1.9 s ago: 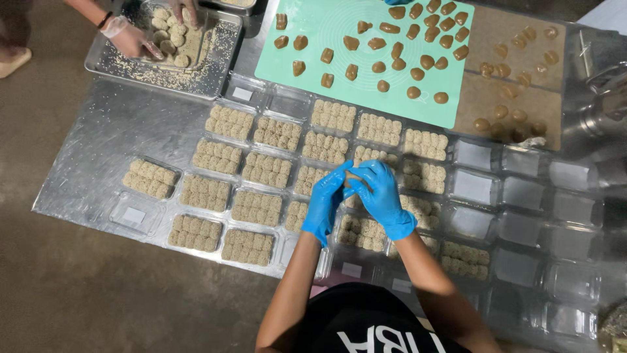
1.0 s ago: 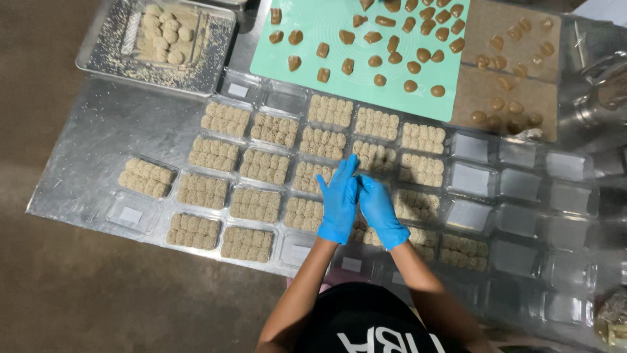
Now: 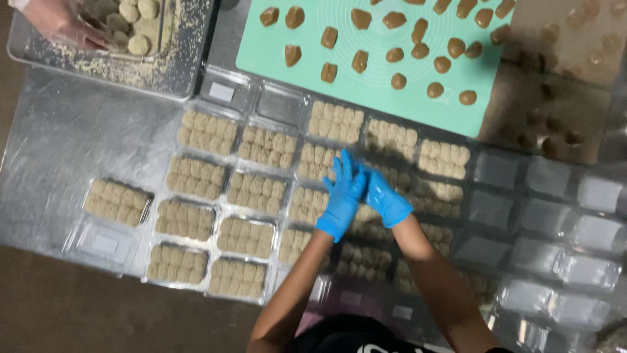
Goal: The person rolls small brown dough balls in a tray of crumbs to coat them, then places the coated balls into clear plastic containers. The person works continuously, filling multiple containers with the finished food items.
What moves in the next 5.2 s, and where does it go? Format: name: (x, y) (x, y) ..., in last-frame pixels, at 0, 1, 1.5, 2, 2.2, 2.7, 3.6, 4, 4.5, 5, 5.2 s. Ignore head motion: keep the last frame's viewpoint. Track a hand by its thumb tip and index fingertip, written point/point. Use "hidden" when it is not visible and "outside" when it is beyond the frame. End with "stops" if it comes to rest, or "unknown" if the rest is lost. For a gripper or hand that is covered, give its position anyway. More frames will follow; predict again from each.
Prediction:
brown dough piece: (366, 163) (375, 83) stops
brown dough piece: (360, 61) (363, 61) (366, 166) (392, 218) (406, 226) (418, 233) (333, 262) (244, 240) (243, 220) (302, 101) (343, 55)
wire mesh basket: (125, 24) (125, 24) (125, 24) (125, 24) (125, 24) (125, 24) (125, 24) (125, 24) (184, 106) (403, 184) (466, 244)
left hand: (364, 176)/(351, 152) (327, 169)/(329, 156) (358, 182)/(351, 156) (383, 212)/(377, 209) (393, 220)/(387, 218) (406, 233)/(417, 212) (337, 246)/(344, 235) (246, 228)/(246, 209) (243, 204)/(246, 196) (299, 96)/(302, 87) (339, 59)/(341, 47)
right hand: (357, 162)/(346, 152) (370, 63)/(371, 58) (369, 171)/(365, 158) (397, 223)/(400, 203) (406, 214)/(403, 203) (414, 223)/(416, 218) (335, 243)/(332, 222) (271, 170)/(274, 139) (257, 168)/(247, 135) (432, 243)/(438, 212) (469, 302)/(476, 276)

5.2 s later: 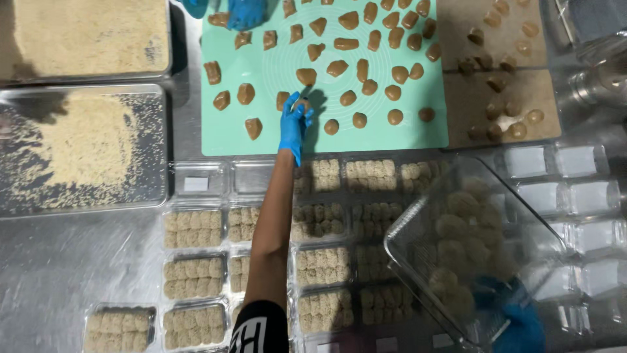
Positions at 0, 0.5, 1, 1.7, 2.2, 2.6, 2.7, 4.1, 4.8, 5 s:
brown dough piece: (302, 104) (314, 109) (329, 116) hidden hidden hidden hidden hidden hidden hidden
wire mesh basket: (475, 250) (510, 286) (451, 256) (552, 245) (551, 238) (567, 245) stops
sesame-coated ball: hidden hidden hidden hidden (522, 235) (526, 241) (521, 246) hidden (465, 243) hidden
sesame-coated ball: hidden hidden hidden hidden (553, 247) (566, 252) (571, 251) hidden (483, 244) hidden
sesame-coated ball: hidden hidden hidden hidden hidden (533, 267) (533, 267) (524, 259) (585, 266) (562, 265)
left hand: (298, 105)/(297, 93) (330, 105)/(307, 96) (392, 235)/(393, 216) (495, 234)/(483, 225) (504, 243)/(505, 238) (518, 242)/(518, 234) (515, 248)/(515, 236) (501, 245)/(502, 229) (447, 240)/(450, 221) (479, 257)/(479, 235)
right hand: (496, 300)/(494, 270) (489, 306)/(484, 284) (487, 309)/(481, 283) (581, 258)/(577, 255) (562, 263)/(569, 247) (569, 251)/(560, 241) (575, 253)/(561, 241) (521, 269)/(524, 250) (592, 276)/(582, 251) (560, 267)/(557, 254)

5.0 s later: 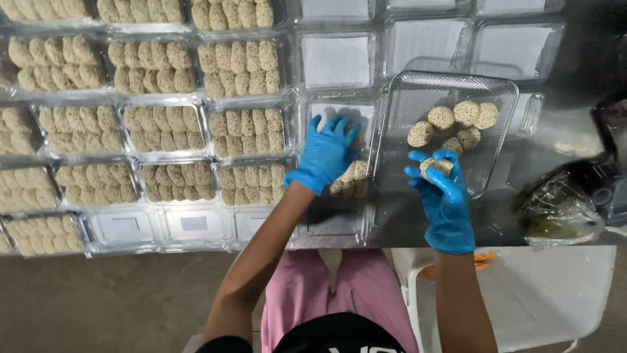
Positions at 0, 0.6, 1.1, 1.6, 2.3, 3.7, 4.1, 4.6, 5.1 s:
sesame-coated ball: (436, 168) (350, 134) hidden hidden hidden hidden (338, 135) stops
sesame-coated ball: (420, 134) (420, 134) (420, 134) (434, 144) hidden hidden (350, 135) stops
sesame-coated ball: (453, 147) (453, 147) (453, 147) (453, 147) (453, 147) (358, 141) (363, 137) stops
sesame-coated ball: (441, 118) (441, 118) (441, 118) (441, 118) (441, 118) (441, 118) (428, 121) (412, 126) (372, 121)
sesame-coated ball: (466, 113) (466, 113) (466, 113) (466, 113) (466, 113) (466, 113) (467, 116) (447, 132) (332, 121)
left hand: (353, 152)/(358, 123) (334, 145)/(336, 126) (344, 156)/(352, 125) (349, 150)/(347, 132) (354, 150)/(355, 119) (360, 155)/(359, 121) (431, 127)/(446, 104) (414, 136)/(411, 113) (318, 119)/(313, 104)
right hand: (430, 170)/(436, 153) (343, 138)/(348, 119) (353, 150)/(360, 131) (430, 146)/(439, 135) (366, 154)/(372, 132) (362, 147)/(365, 128) (469, 123)/(478, 98) (452, 131)/(451, 117) (325, 129)/(332, 108)

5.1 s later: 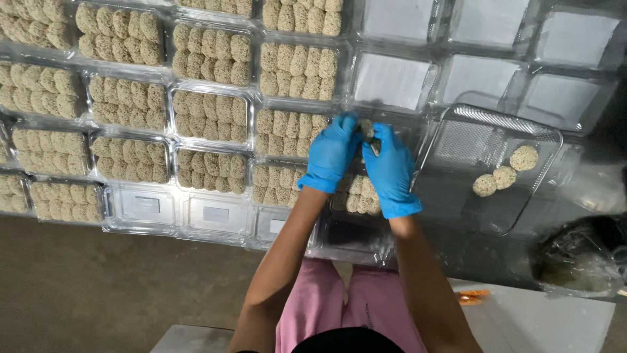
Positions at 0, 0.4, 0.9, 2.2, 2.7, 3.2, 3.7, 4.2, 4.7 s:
sesame-coated ball: (417, 144) (388, 137) (358, 130) (358, 130) (358, 130) (358, 130) hidden hidden hidden
sesame-coated ball: (484, 184) (484, 184) hidden (390, 165) (386, 150) hidden hidden hidden hidden
sesame-coated ball: (504, 176) (504, 176) (516, 181) (435, 173) (422, 158) (398, 134) hidden hidden hidden
sesame-coated ball: (524, 158) (524, 158) (524, 158) (524, 158) (524, 158) (524, 158) (529, 163) (534, 167) (435, 145)
left hand: (359, 134)/(355, 119) (361, 147)/(369, 120) (498, 173)/(489, 173) (373, 154)/(381, 150) (394, 155)/(390, 138) (392, 145)/(390, 123) (391, 157)/(397, 133) (405, 155)/(409, 133) (411, 171)/(409, 154)
right hand: (366, 145)/(378, 125) (377, 145)/(386, 127) (518, 191)/(518, 166) (454, 155)/(440, 157) (414, 159)/(421, 146) (397, 143)/(410, 126) (482, 159)/(497, 142) (529, 169)/(542, 159) (435, 154)/(435, 137)

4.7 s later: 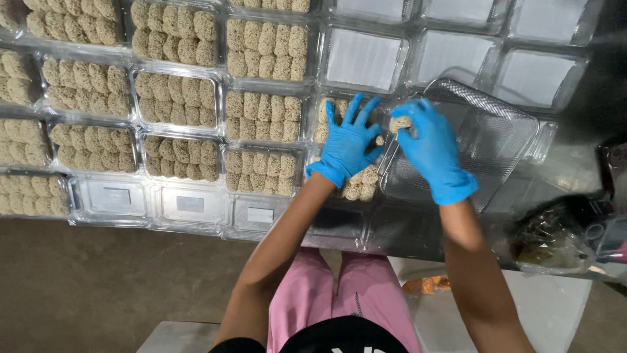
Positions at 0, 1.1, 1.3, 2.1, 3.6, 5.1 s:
brown dough piece: hidden hidden hidden hidden outside (100, 120)
sesame-coated ball: (400, 124) (374, 120) hidden hidden hidden hidden
left hand: (378, 151)/(376, 134) (360, 135)/(354, 90) (359, 147)/(373, 107) (363, 148)/(387, 118) (66, 97)/(72, 82) (89, 127)/(86, 98)
right hand: (399, 132)/(398, 115) (427, 162)/(429, 148) (423, 164)/(425, 149) (411, 159)/(410, 145) outside (112, 137)/(101, 114)

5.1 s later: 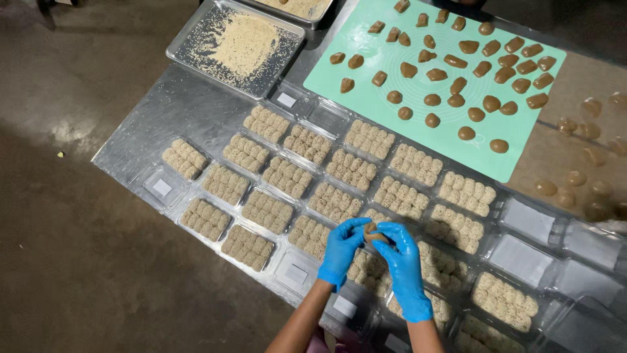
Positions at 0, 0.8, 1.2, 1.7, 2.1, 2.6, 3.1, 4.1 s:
brown dough piece: (374, 233) (371, 231) (358, 233) (365, 226) (356, 223) (365, 230) (365, 228) hidden
left hand: (365, 234)/(369, 219) (361, 234)/(371, 224) (351, 227)/(358, 217) (356, 224)/(356, 211) (347, 216)/(348, 207) (358, 227)/(363, 217) (354, 220)/(362, 208) (358, 229)/(362, 203)
right hand: (378, 245)/(380, 231) (385, 235)/(382, 229) (361, 235)/(362, 225) (362, 234)/(362, 220) (364, 226)/(363, 217) (368, 221)/(368, 213) (376, 230)/(370, 227) (361, 244)/(353, 235)

